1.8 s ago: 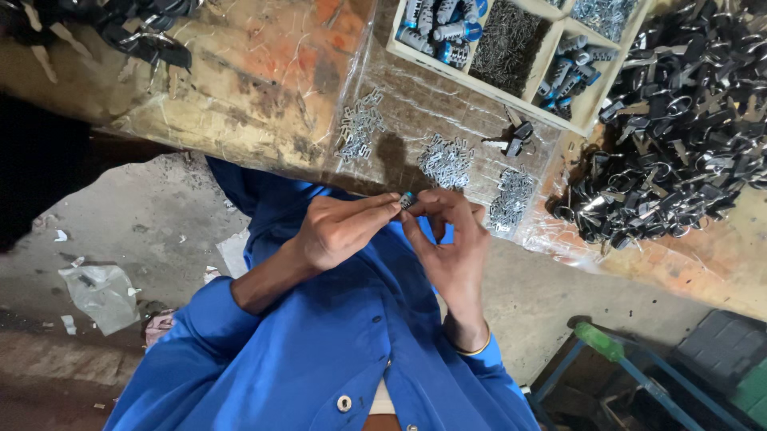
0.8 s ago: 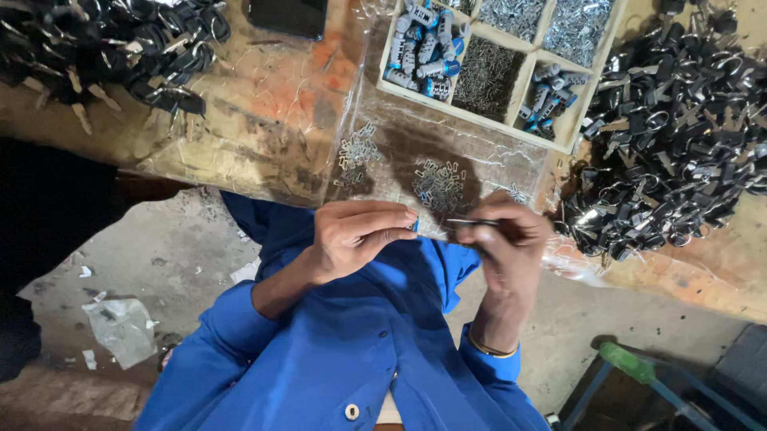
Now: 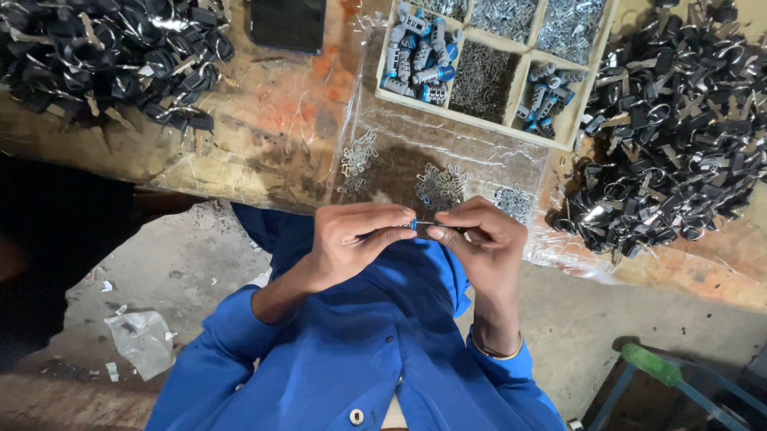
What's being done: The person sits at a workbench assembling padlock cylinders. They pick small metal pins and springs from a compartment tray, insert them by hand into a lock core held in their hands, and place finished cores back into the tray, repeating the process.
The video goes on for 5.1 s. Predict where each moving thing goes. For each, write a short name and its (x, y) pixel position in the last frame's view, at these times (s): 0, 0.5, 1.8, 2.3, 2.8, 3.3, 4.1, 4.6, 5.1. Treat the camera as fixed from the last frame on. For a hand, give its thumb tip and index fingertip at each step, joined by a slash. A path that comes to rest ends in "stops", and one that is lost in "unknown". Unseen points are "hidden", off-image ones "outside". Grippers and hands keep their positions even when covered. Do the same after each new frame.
silver lock core with blue cap: (409, 224) (399, 228) (407, 231) (398, 251) hidden hidden hidden hidden hidden
black-headed keys on a ring: (455, 229) (459, 230) (471, 235) (431, 254) hidden hidden hidden hidden hidden
silver lock core with blue cap: hidden hidden hidden hidden hidden hidden hidden (470, 99) (473, 80)
black-headed keys on a ring: hidden hidden hidden hidden hidden (580, 231) (530, 190) (524, 177) (519, 163)
left hand: (407, 233)/(405, 214) (388, 223)/(357, 211) (393, 228)/(354, 224) (392, 257)/(347, 239) (369, 244)/(332, 253) (440, 172)/(448, 148) (521, 107)/(524, 98) (481, 116)/(470, 90) (465, 91)/(473, 64)
right hand: (432, 233)/(441, 217) (448, 242)/(453, 231) (452, 242)/(459, 227) (418, 270)/(417, 261) (604, 166)/(615, 148) (577, 240)/(587, 229) (517, 192)/(538, 182) (507, 134)/(512, 121) (498, 84)/(500, 68)

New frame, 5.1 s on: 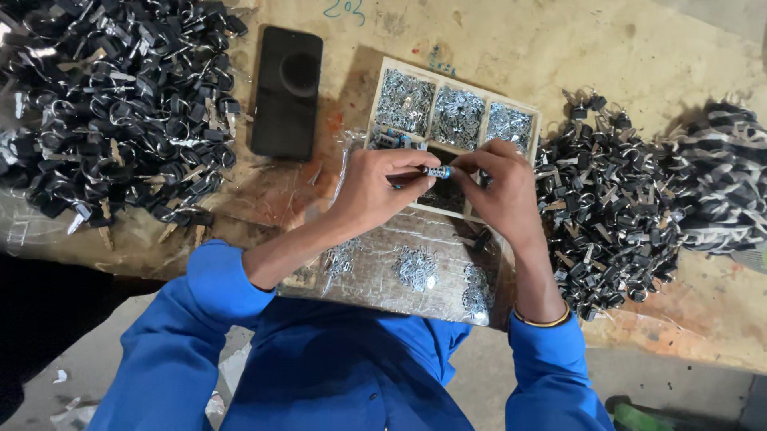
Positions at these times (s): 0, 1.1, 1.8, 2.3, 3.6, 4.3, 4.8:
right hand: (458, 173)/(458, 162) (463, 169)/(463, 162) (449, 176)/(444, 166) (471, 173)/(479, 169) (459, 180)/(460, 170) (450, 175)/(444, 173) (443, 182)/(441, 170)

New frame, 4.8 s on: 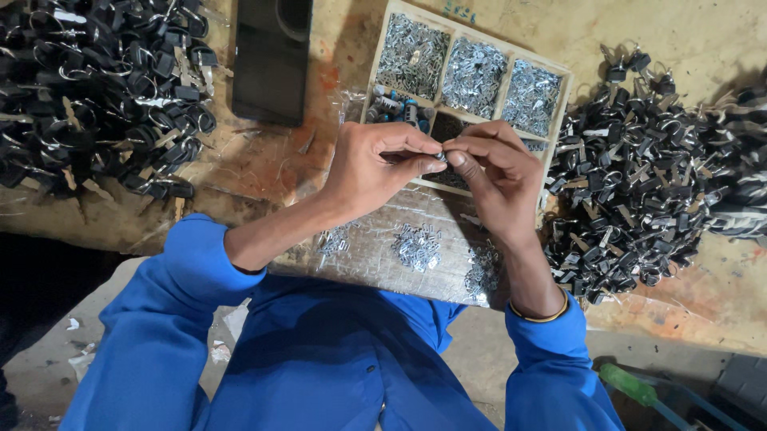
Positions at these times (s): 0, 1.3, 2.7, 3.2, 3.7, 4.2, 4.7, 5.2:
silver lock core with blue cap: (440, 156) (451, 149) (449, 147) (450, 148) (451, 144) (450, 141) (375, 258) (388, 290)
left hand: (437, 164)/(438, 149) (437, 157)/(437, 144) (435, 153)/(432, 143) (437, 156)/(434, 143) (436, 151)/(434, 141) (438, 149)/(434, 137) (367, 267)/(361, 250) (379, 298)/(378, 282)
right hand: (451, 158)/(450, 144) (464, 144)/(465, 138) (474, 163)/(477, 147) (474, 141)/(474, 136) (486, 160)/(475, 129) (471, 248)/(472, 230) (414, 301)/(436, 277) (431, 297)/(438, 294)

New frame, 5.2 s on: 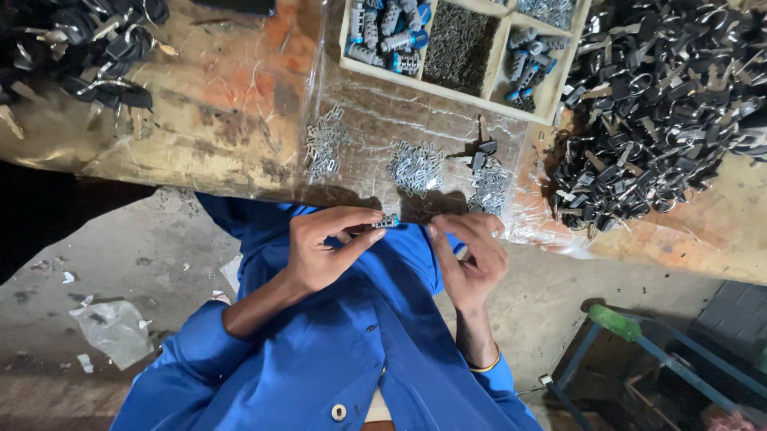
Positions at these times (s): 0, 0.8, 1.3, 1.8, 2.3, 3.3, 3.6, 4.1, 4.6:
silver lock core with blue cap: (386, 223) (395, 218) (383, 210) (387, 209) (388, 210) (373, 206) (387, 208) (390, 212) (393, 216)
left hand: (376, 232)/(375, 215) (384, 230)/(384, 216) (375, 222)/(371, 207) (379, 223)/(374, 206) (378, 223)/(375, 205) (364, 221)/(362, 204) (381, 221)/(377, 205) (374, 223)/(379, 213) (383, 227)/(378, 213)
right hand: (431, 229)/(439, 225) (402, 233)/(408, 221) (415, 232)/(419, 228) (400, 217)/(416, 208) (400, 218)/(420, 204) (405, 212)/(412, 210) (417, 208)/(420, 207) (394, 221)/(403, 214) (457, 206)/(474, 186)

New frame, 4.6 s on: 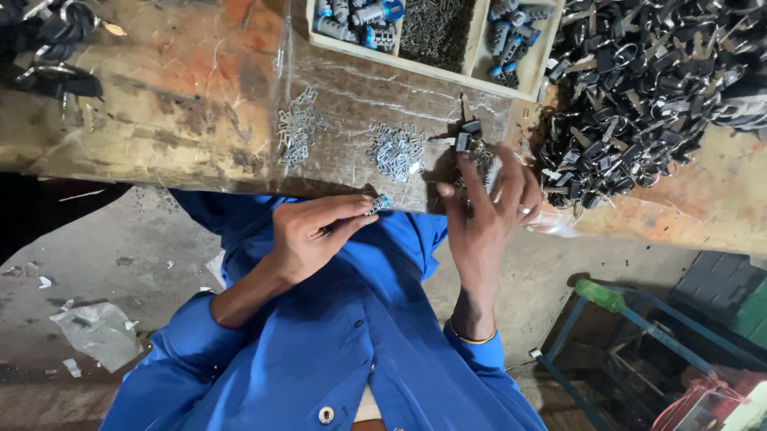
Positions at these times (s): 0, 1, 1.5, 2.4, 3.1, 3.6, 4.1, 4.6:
silver lock core with blue cap: (378, 205) (374, 200) (382, 196) (380, 197) (382, 198) (359, 192) (367, 190) (367, 190)
left hand: (368, 216)/(362, 202) (366, 213)/(359, 198) (375, 212)/(370, 195) (372, 211)/(365, 195) (367, 211)/(370, 199) (352, 204)/(343, 189) (359, 204)/(352, 188) (360, 204)/(353, 189)
right hand: (443, 191)/(460, 169) (431, 224)/(431, 218) (394, 212)/(390, 201) (416, 226)/(415, 220) (384, 215)/(393, 207) (386, 211)/(390, 208) (415, 181)/(421, 178) (393, 199)/(399, 188)

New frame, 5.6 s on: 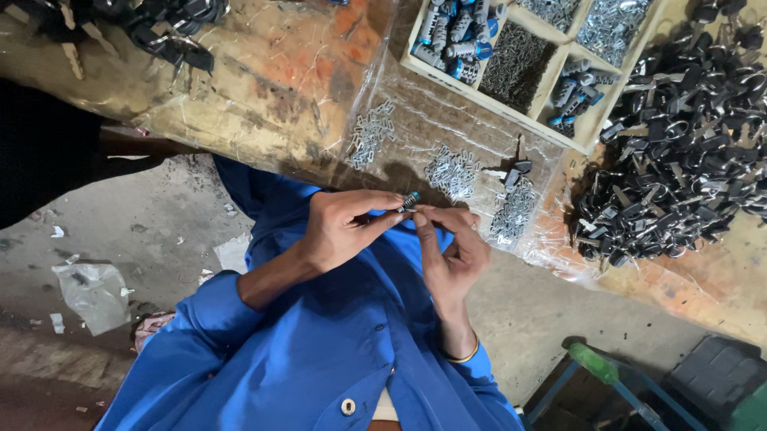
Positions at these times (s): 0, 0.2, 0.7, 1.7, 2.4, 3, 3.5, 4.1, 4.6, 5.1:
silver lock core with blue cap: (409, 202) (409, 202) (415, 226) (414, 217) (402, 247) hidden hidden hidden hidden hidden
black-headed keys on a ring: (516, 171) (516, 171) (516, 171) (455, 230) (445, 255) hidden hidden hidden hidden hidden
silver lock core with blue cap: hidden hidden hidden hidden hidden hidden hidden hidden (516, 81) (503, 68)
black-headed keys on a ring: hidden hidden hidden hidden hidden hidden (616, 211) (508, 167) (511, 161) (511, 161)
left hand: (399, 217)/(396, 200) (398, 216)/(398, 199) (404, 243)/(413, 230) (410, 222)/(411, 203) (397, 261)/(405, 237) (423, 239)/(435, 218) (520, 98)/(533, 94) (563, 58)/(579, 54) (523, 82)/(529, 63) (491, 79)/(504, 52)
right hand: (420, 216)/(428, 213) (417, 214)/(431, 213) (406, 240)/(420, 228) (432, 228)/(444, 214) (430, 264)/(430, 257) (585, 154)/(603, 121) (630, 200)/(628, 191) (497, 186)/(497, 158) (533, 137)/(537, 119) (522, 89)/(526, 69)

